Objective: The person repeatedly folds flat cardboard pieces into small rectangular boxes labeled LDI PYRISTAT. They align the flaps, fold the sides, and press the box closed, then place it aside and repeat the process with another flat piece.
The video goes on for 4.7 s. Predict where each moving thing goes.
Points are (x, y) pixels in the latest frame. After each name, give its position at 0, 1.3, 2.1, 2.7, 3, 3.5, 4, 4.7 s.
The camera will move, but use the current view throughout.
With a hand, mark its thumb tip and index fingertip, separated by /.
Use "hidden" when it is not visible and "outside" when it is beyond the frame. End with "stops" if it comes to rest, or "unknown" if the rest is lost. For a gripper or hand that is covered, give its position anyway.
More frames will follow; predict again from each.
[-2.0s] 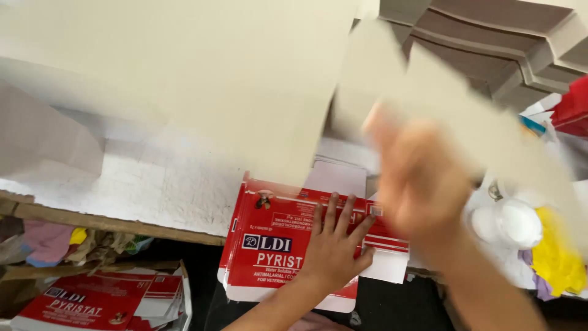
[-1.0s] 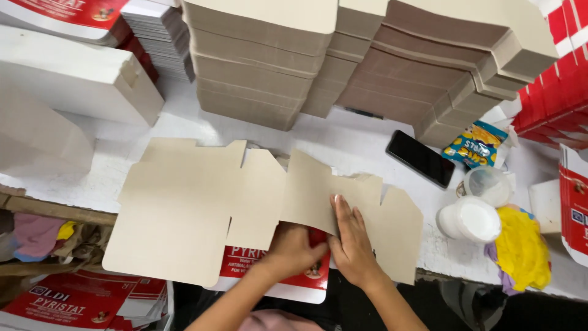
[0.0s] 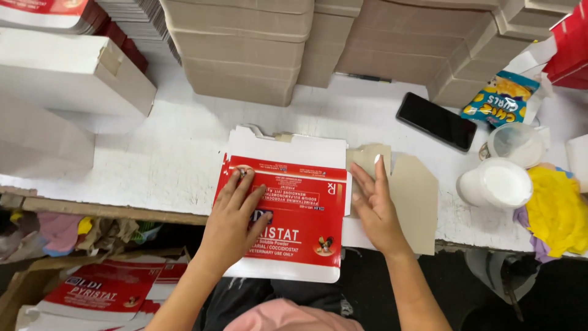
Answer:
left hand: (268, 213)/(262, 183) (281, 284)/(287, 224) (286, 285)/(284, 228) (287, 286)/(284, 227) (284, 284)/(284, 228) (277, 281)/(283, 229) (280, 283)/(284, 228) (321, 249)/(308, 205)
right hand: (356, 192)/(382, 154) (474, 203)/(503, 191) (364, 195)/(359, 183) (364, 196)/(357, 189) (384, 232)/(375, 216) (410, 211)/(415, 178) (361, 216)/(378, 175) (353, 210)/(375, 176)

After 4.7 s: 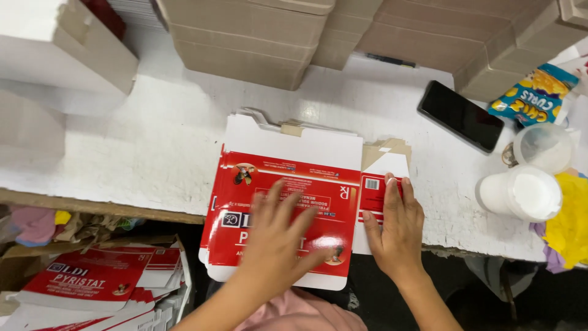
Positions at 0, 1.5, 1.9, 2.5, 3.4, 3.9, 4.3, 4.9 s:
red and white PYRISTAT carton blank: (308, 202) (289, 202) (293, 203) (283, 257) (301, 246) hidden hidden hidden
red and white PYRISTAT carton blank: hidden outside outside (265, 186) (268, 177) (306, 202) (306, 205) (305, 208)
left hand: (329, 257)/(317, 208) (361, 216)/(364, 182) (362, 216)/(363, 182) (364, 221)/(351, 195) (230, 205)/(218, 189) (268, 219)/(252, 173) (269, 217)/(252, 173) (277, 295)/(286, 229)

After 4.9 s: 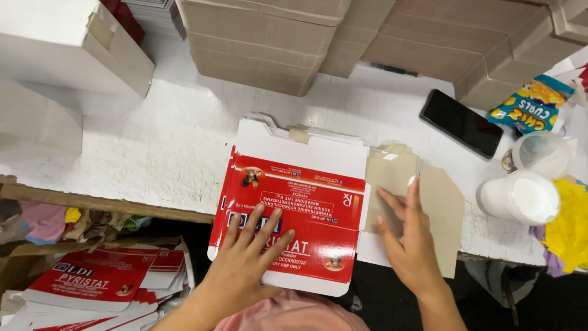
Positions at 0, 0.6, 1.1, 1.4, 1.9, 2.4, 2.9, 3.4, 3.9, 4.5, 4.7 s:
red and white PYRISTAT carton blank: (311, 210) (311, 207) (311, 212) (311, 212) (313, 207) (312, 209) (313, 206) (307, 203) (308, 205) (263, 247) (307, 254)
red and white PYRISTAT carton blank: hidden hidden hidden hidden hidden hidden hidden hidden hidden (286, 177) (265, 205)
left hand: (282, 293)/(292, 230) (285, 291)/(289, 232) (292, 298)/(290, 232) (292, 296)/(290, 231) (289, 290)/(289, 231) (286, 291)/(288, 233) (339, 247)/(331, 209) (362, 218)/(366, 188) (361, 217)/(363, 189) (344, 234)/(346, 223) (351, 222)/(355, 200)
right hand: (379, 216)/(418, 172) (384, 210)/(413, 173) (382, 209)/(371, 184) (385, 223)/(369, 202) (463, 227)/(488, 195) (371, 224)/(396, 188) (371, 220)/(395, 187) (405, 123)/(441, 66) outside (299, 242)/(293, 205) (360, 237)/(363, 186)

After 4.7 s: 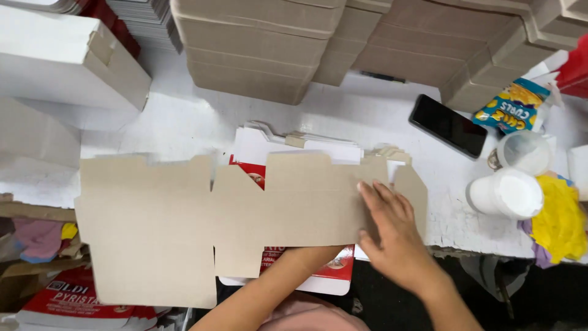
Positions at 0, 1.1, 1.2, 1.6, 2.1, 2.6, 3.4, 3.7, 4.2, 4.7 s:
red and white PYRISTAT carton blank: (308, 259) (313, 256) (324, 261) (292, 253) (305, 252) hidden hidden hidden hidden hidden
red and white PYRISTAT carton blank: (266, 211) (280, 182) (300, 181) (273, 196) (276, 190) (311, 206) (312, 213) (309, 210) (311, 208) (310, 214)
left hand: (349, 225)/(352, 203) (342, 213)/(337, 204) (342, 214)/(336, 206) (359, 221)/(354, 200) (259, 227)/(255, 215) (280, 222)/(272, 184) (285, 224)/(277, 186) (323, 245)/(318, 207) (320, 250)/(314, 220) (317, 307)/(317, 235)
right hand: (360, 238)/(360, 188) (424, 210)/(478, 165) (454, 212)/(529, 177) (387, 228)/(381, 191) (377, 225)/(389, 187) (376, 218)/(401, 183) (364, 222)/(399, 184) (367, 219)/(407, 181) (483, 204)/(510, 195) (491, 206)/(520, 193)

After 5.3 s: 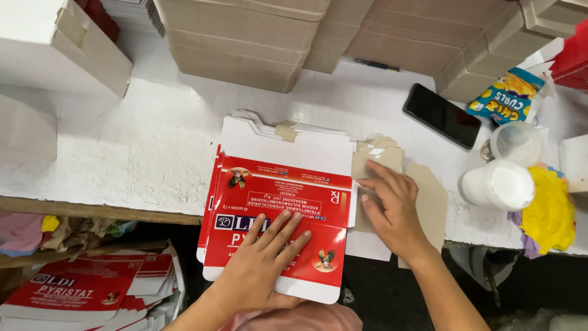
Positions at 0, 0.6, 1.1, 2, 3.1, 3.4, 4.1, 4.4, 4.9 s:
red and white PYRISTAT carton blank: (299, 210) (298, 209) (302, 206) (295, 204) (300, 202) (301, 205) (270, 256) (277, 248) (298, 248)
left hand: (306, 299)/(305, 230) (306, 297)/(305, 229) (308, 301)/(308, 228) (319, 293)/(311, 221) (361, 221)/(360, 181) (361, 220)/(360, 180) (355, 222)/(348, 210) (354, 223)/(348, 208) (267, 242)/(267, 220)
right hand: (365, 201)/(360, 185) (367, 213)/(357, 201) (453, 226)/(457, 191) (360, 216)/(394, 183) unknown

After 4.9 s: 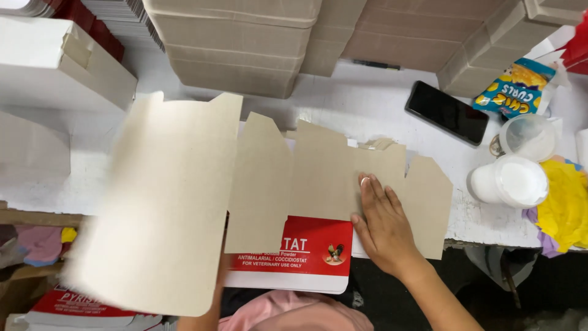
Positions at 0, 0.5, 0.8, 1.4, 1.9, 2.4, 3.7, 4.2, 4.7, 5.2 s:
red and white PYRISTAT carton blank: (271, 184) (307, 205) (306, 208) (306, 207) (305, 211) (305, 211) (304, 209) stops
left hand: (272, 243)/(272, 221) (280, 226)/(270, 184) (279, 227)/(271, 186) (296, 293)/(310, 235) (295, 300)/(305, 243) (298, 301)/(304, 244) (293, 294)/(303, 242) (296, 291)/(304, 240) (298, 289)/(304, 237) (354, 225)/(345, 196)
right hand: (354, 217)/(366, 177) (370, 206)/(398, 164) (363, 210)/(392, 165) (362, 211)/(386, 165) (365, 214)/(389, 168) (375, 206)/(362, 192) (373, 218)/(381, 184) (367, 212)/(389, 183) stops

